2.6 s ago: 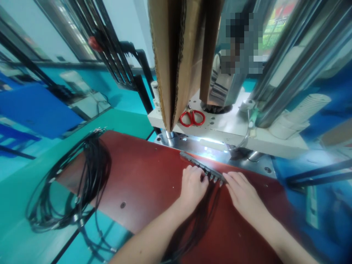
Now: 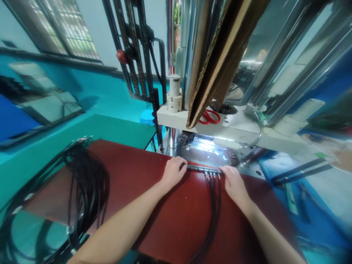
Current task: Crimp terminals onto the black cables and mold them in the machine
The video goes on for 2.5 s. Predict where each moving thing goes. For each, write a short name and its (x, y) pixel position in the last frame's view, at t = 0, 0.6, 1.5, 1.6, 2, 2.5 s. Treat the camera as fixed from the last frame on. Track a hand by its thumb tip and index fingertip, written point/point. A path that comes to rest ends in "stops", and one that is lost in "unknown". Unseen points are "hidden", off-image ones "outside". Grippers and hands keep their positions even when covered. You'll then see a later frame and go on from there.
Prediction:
slotted metal fixture bar: (202, 169) (203, 168) (216, 171) (217, 171) (217, 170) (214, 170)
bunch of four black cables with terminals: (215, 214) (214, 213) (206, 200) stops

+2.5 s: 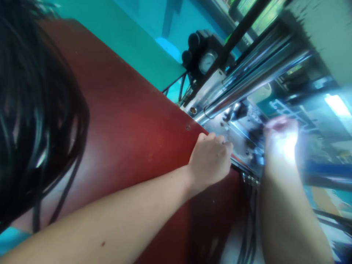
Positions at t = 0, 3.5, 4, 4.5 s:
slotted metal fixture bar: (238, 166) (228, 167) stops
bunch of four black cables with terminals: (250, 224) hidden hidden (253, 210)

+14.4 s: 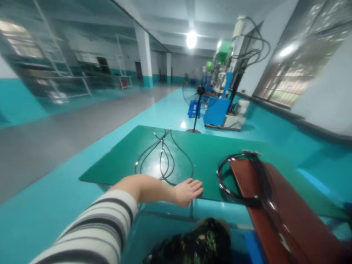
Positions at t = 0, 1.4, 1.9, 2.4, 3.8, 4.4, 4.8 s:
looped black cables with metal terminals: (161, 158) (161, 158) (161, 158) (165, 159) (174, 138) (179, 145) (180, 145)
single black cable with metal terminal: (190, 159) (190, 159) (190, 159) (190, 159) (186, 155) stops
left hand: (190, 203)/(203, 189) (194, 198)/(199, 195) unknown

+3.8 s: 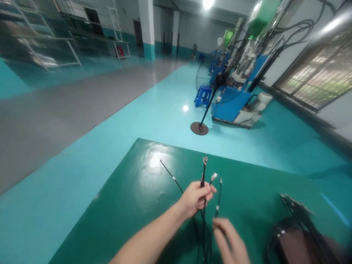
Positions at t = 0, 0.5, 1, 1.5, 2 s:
looped black cables with metal terminals: (202, 213) (210, 225) (212, 227) (210, 226) (203, 220)
single black cable with metal terminal: (215, 224) (220, 237) (220, 240) stops
left hand: (212, 187)/(215, 191) (221, 201)/(217, 209) (221, 200)/(217, 205) (218, 200)/(213, 202) (215, 189)/(211, 191)
right hand: (220, 223)/(215, 216) (222, 200)/(217, 201) (220, 198)/(217, 201) (217, 194)/(217, 198) (214, 200)/(212, 201)

